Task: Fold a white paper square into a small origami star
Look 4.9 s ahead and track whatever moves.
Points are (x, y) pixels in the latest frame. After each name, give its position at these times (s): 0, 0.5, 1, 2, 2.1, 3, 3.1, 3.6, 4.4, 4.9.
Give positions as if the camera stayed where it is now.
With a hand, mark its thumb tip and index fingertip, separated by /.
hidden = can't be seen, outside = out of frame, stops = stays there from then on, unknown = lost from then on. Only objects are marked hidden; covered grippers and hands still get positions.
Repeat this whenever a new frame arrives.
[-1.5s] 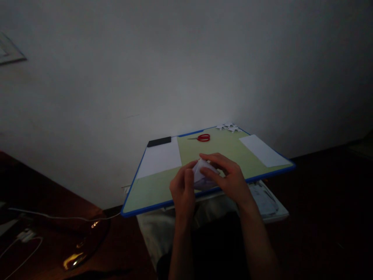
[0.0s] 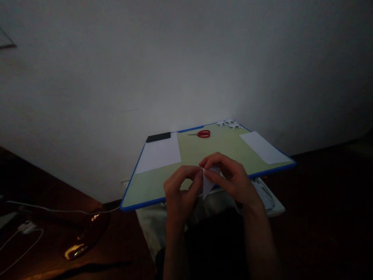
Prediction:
folded white paper: (207, 180) (209, 183) (209, 182) (209, 180) (210, 178) (209, 177) (209, 177) (210, 177) (206, 172) (203, 172)
left hand: (201, 172)/(204, 174) (201, 176)/(205, 179) (201, 175)/(206, 178) (202, 174)/(205, 178) (202, 173)/(206, 176) (204, 171)/(208, 167) (207, 172)/(208, 168) (207, 174)/(208, 171) (199, 169)/(201, 164) (200, 167)/(197, 169)
right hand: (205, 173)/(205, 171) (205, 176)/(205, 176) (205, 174)/(205, 175) (205, 173)/(205, 174) (206, 171)/(203, 166) (207, 166)/(209, 168) (207, 166)/(209, 169) (210, 164)/(211, 168) (210, 165)/(206, 160) (218, 165)/(208, 155)

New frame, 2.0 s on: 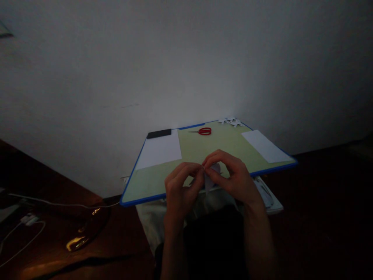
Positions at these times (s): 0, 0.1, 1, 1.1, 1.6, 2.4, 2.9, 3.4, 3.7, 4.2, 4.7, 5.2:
folded white paper: (210, 177) (210, 175) (210, 174) (210, 174) (210, 174) (207, 169) (204, 168) (203, 169) (201, 162) (203, 176) (201, 179) (200, 175)
left hand: (202, 171)/(206, 175) (203, 170)/(206, 173) (205, 168)/(209, 163) (207, 169)/(208, 165) (208, 170)/(208, 167) (199, 166)/(202, 161) (201, 164)/(198, 165) (200, 165)/(192, 165) (198, 160)/(196, 159) (195, 164)/(199, 168) (192, 164)/(194, 170) (192, 162)/(194, 167)
right hand: (206, 170)/(206, 170) (206, 168)/(204, 163) (208, 163)/(209, 165) (208, 163)/(210, 166) (211, 161)/(212, 165) (210, 161)/(207, 157) (220, 161)/(209, 151) (205, 161)/(203, 156) (208, 153)/(204, 151) (202, 158)/(203, 165) (197, 163)/(198, 170) (198, 162)/(198, 165)

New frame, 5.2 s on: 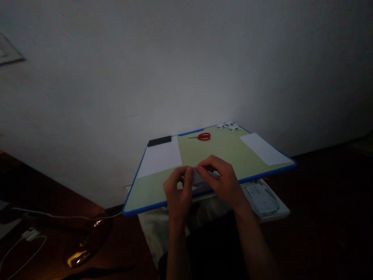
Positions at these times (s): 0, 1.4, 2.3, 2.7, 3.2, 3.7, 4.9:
folded white paper: (199, 181) (193, 181) (193, 166) (194, 176) (200, 180) (202, 182) (174, 185)
left hand: (192, 169)/(194, 174) (180, 167)/(181, 171) (184, 167)/(187, 171) (186, 169)/(188, 172) (192, 172)/(197, 173) (192, 172)/(193, 170) (156, 177)/(153, 177)
right hand: (198, 169)/(198, 172) (203, 172)/(205, 178) (199, 174)/(202, 176) (201, 171)/(199, 167) (203, 170)/(204, 173) (202, 171)/(205, 175) (212, 167)/(212, 169)

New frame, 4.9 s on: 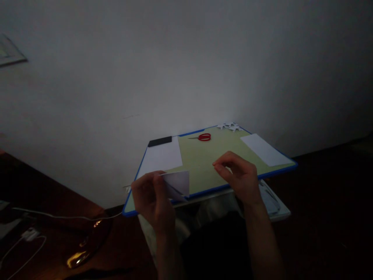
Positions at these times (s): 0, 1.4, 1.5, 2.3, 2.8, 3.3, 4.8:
folded white paper: (177, 185) (198, 167) (199, 170) (209, 177) (204, 172) (197, 182) (197, 183)
left hand: (159, 177)/(155, 177) (196, 171)/(186, 163) (196, 171)/(193, 171) (208, 176)/(207, 168) (194, 177)/(192, 176) (198, 182)/(196, 184) (189, 181)/(188, 187)
right hand: (214, 167)/(215, 169) (203, 171)/(200, 170) (202, 172)/(200, 173) (211, 166)/(212, 168) (212, 172)/(213, 169) (201, 182)/(198, 180) (209, 176)/(209, 179)

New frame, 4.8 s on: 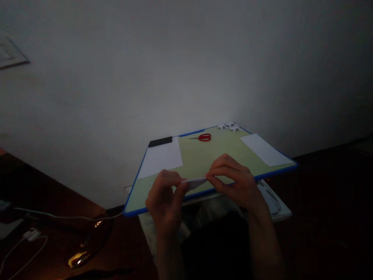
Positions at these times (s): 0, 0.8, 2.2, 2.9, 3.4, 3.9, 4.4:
folded white paper: (195, 184) (195, 182) (209, 183) (208, 181) (210, 179) (215, 182) (216, 183)
left hand: (187, 182)/(185, 188) (200, 184)/(199, 182) (204, 190)/(204, 186) (201, 185)/(200, 185) (201, 184)/(202, 185) (204, 185)/(207, 188) (208, 187)/(207, 185)
right hand: (207, 177)/(207, 180) (201, 179)/(201, 178) (217, 180)/(219, 178) (215, 181)/(217, 178) (215, 179)/(216, 176) (208, 187)/(209, 181) (210, 187)/(211, 186)

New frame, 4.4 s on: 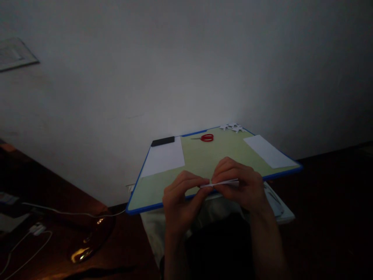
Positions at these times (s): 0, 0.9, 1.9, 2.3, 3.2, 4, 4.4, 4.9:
folded white paper: (219, 184) (216, 183) (219, 182) (217, 182) (219, 187) (220, 180) (210, 175) (210, 175)
left hand: (211, 187)/(210, 185) (212, 185)/(212, 185) (208, 188)/(209, 189) (205, 188)/(208, 190) (218, 187)/(221, 190) (205, 185)/(207, 187) (203, 179)/(203, 175) (203, 178)/(202, 181)
right hand: (214, 187)/(214, 186) (216, 182)/(217, 182) (223, 184)/(227, 181) (228, 181)/(225, 176) (222, 188)/(222, 184) (230, 176)/(230, 175) (220, 171)/(217, 170) (214, 174)/(214, 173)

